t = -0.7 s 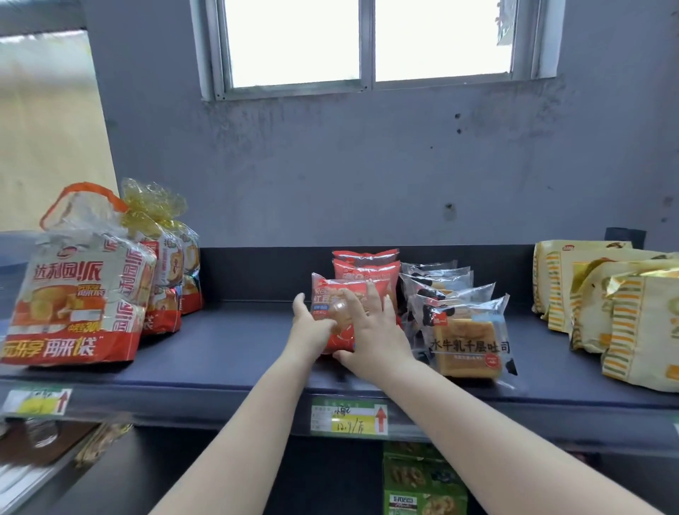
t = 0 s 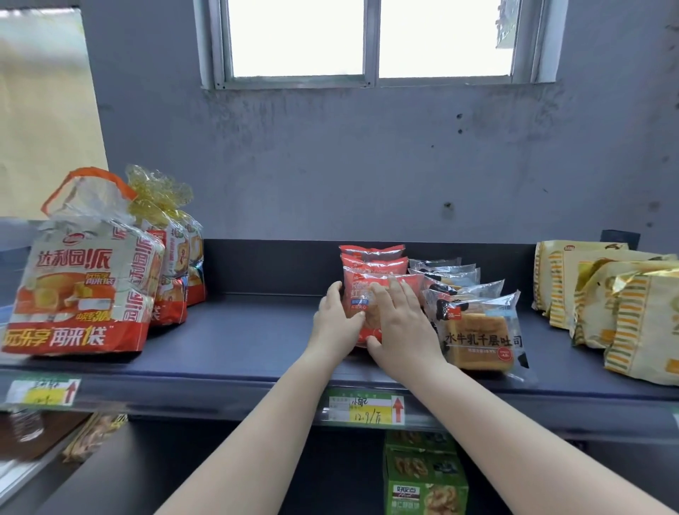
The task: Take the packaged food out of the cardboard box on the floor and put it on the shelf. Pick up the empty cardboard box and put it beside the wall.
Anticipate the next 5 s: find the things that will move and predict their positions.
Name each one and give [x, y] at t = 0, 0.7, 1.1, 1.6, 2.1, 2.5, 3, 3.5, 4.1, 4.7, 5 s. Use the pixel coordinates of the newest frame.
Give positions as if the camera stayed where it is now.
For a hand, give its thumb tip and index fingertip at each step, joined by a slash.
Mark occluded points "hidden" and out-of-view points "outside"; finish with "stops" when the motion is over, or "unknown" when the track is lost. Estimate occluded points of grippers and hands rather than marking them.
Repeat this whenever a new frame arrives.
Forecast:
left hand: [362, 309]/[339, 278] [161, 323]/[146, 288] [26, 308]/[8, 281] [4, 247]/[24, 243] [29, 238]/[87, 253] [11, 233]/[20, 214] outside outside outside outside outside
right hand: [370, 329]/[374, 277] [214, 322]/[220, 277] [121, 307]/[151, 265] [118, 228]/[174, 243] [159, 243]/[131, 261] [99, 235]/[137, 212] outside outside outside outside outside

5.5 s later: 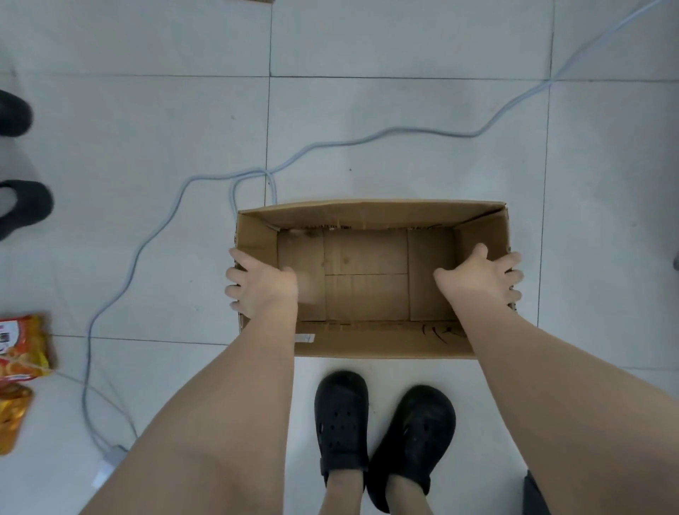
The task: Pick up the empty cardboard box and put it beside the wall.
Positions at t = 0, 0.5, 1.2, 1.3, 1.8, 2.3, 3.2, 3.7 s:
small empty cardboard box: [371, 278] [322, 212] hidden hidden hidden hidden outside outside
left hand: [278, 269]/[227, 251] [174, 184]/[96, 157] unknown
right hand: [446, 277]/[477, 258] [442, 191]/[483, 188] unknown

